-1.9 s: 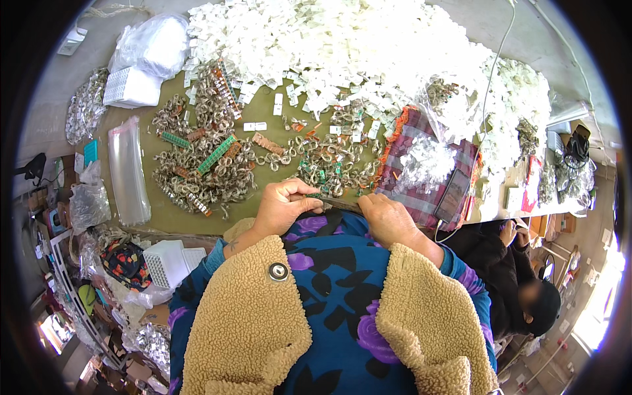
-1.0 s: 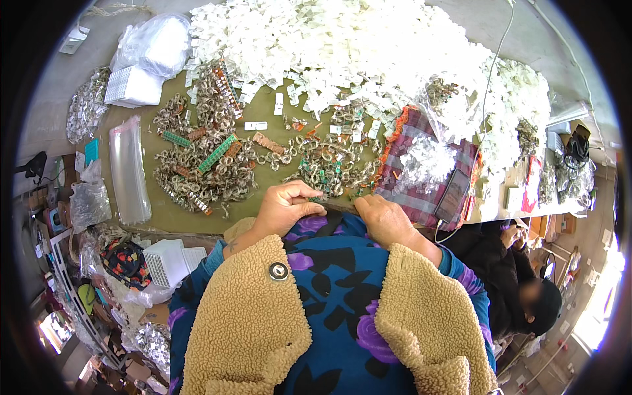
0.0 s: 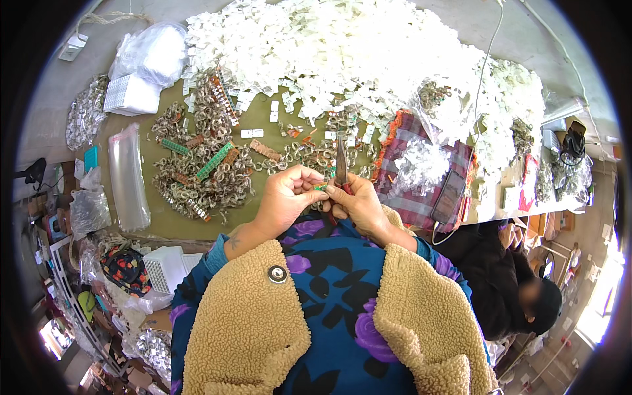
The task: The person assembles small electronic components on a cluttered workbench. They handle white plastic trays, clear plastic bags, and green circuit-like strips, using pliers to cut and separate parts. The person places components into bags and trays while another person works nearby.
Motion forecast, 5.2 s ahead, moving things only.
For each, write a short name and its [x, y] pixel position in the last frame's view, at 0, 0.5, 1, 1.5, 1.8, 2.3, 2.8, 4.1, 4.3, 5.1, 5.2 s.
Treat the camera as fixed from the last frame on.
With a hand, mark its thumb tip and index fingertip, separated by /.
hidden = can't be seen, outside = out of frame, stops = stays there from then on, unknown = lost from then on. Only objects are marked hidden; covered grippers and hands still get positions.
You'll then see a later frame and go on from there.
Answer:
small knife: [341, 168] [336, 172] [328, 190] [332, 195] [336, 203] [359, 195] [353, 187] [349, 173] [347, 181] [342, 194] [342, 194]
short green strip piece: [320, 187] [311, 180] [306, 184] [311, 188] [314, 191] hidden hidden hidden hidden hidden hidden
tan and green strip with metal rings: [266, 151] [266, 151] [266, 151] [266, 151] [266, 151] [267, 154] [293, 160] [325, 192] [318, 188] [314, 197] [315, 197]
left hand: [322, 192]/[320, 177] [307, 177]/[310, 178] [301, 177]/[303, 180] [306, 185]/[306, 183] [313, 191]/[316, 190] [264, 152]/[271, 145] [289, 163]/[283, 152] [313, 183]/[312, 166] [311, 182]/[309, 167] [314, 197]/[311, 177] [315, 198]/[312, 178]
right hand: [327, 186]/[327, 189] [325, 191]/[328, 190] [339, 206]/[335, 192] [344, 207]/[347, 202] [339, 218]/[345, 215] [363, 208]/[368, 205] [355, 202]/[360, 198] [344, 192]/[346, 184] [354, 197]/[351, 183] [366, 208]/[355, 190] [364, 208]/[354, 189]

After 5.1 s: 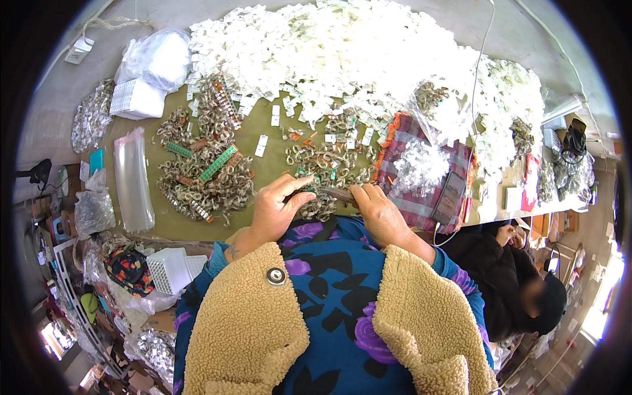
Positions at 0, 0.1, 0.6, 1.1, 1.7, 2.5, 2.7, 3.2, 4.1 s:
small knife: [342, 195] [342, 194] [339, 209] [337, 204] [349, 206] [353, 193] [352, 195] [343, 194] [349, 191]
tan and green strip with metal rings: [312, 195] [312, 195] [314, 212] [310, 205] [310, 203] [331, 186] [330, 185] hidden hidden
left hand: [313, 197]/[311, 178] [314, 198]/[312, 178] [317, 215]/[317, 198] [314, 208]/[314, 193] [308, 205]/[313, 190] [318, 188]/[327, 175] [323, 190]/[329, 177] [317, 183]/[326, 177] [330, 176]/[336, 167]
right hand: [365, 208]/[354, 191] [364, 208]/[353, 189] [363, 217]/[355, 209] [364, 214]/[355, 201] [362, 225]/[354, 210] [383, 222]/[372, 189] [379, 222]/[368, 190] [361, 218]/[365, 210] [361, 222]/[365, 203]

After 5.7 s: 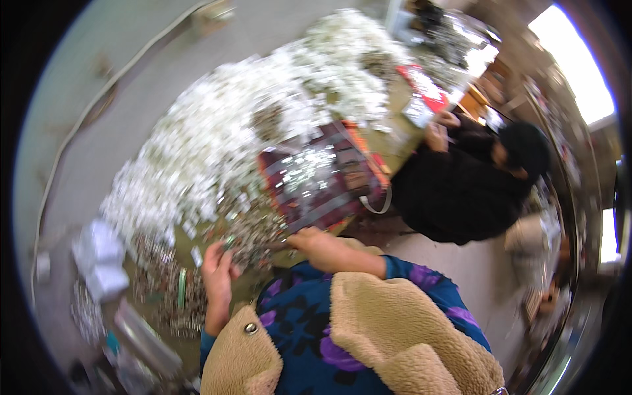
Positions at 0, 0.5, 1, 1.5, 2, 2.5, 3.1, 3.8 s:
small knife: [276, 244] [254, 256] [266, 256] [263, 258] [265, 256] [282, 267] [261, 262] [283, 268]
tan and green strip with metal rings: [230, 244] [233, 265] [245, 268] [241, 270] [242, 270] [265, 283] [244, 274] [264, 284]
left hand: [228, 253]/[225, 243] [235, 273]/[231, 265] [244, 276]/[243, 266] [245, 272]/[243, 269] [244, 274]/[240, 264] [261, 285]/[261, 279] [247, 278]/[243, 270] [264, 289]/[263, 283]
right hand: [304, 252]/[290, 245] [277, 254]/[258, 247] [286, 251]/[267, 248] [288, 247]/[268, 245] [288, 248]/[266, 244] [297, 259]/[286, 258] [283, 253]/[265, 250] [295, 259]/[285, 260]

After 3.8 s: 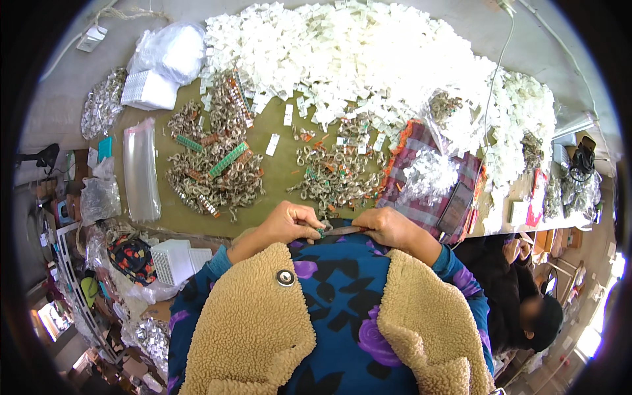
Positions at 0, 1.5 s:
small knife: [346, 230] [326, 186]
tan and green strip with metal rings: [322, 231] [307, 180]
left hand: [318, 235]/[321, 229] [301, 180]/[301, 181]
right hand: [363, 233]/[355, 226] [346, 207]/[342, 191]

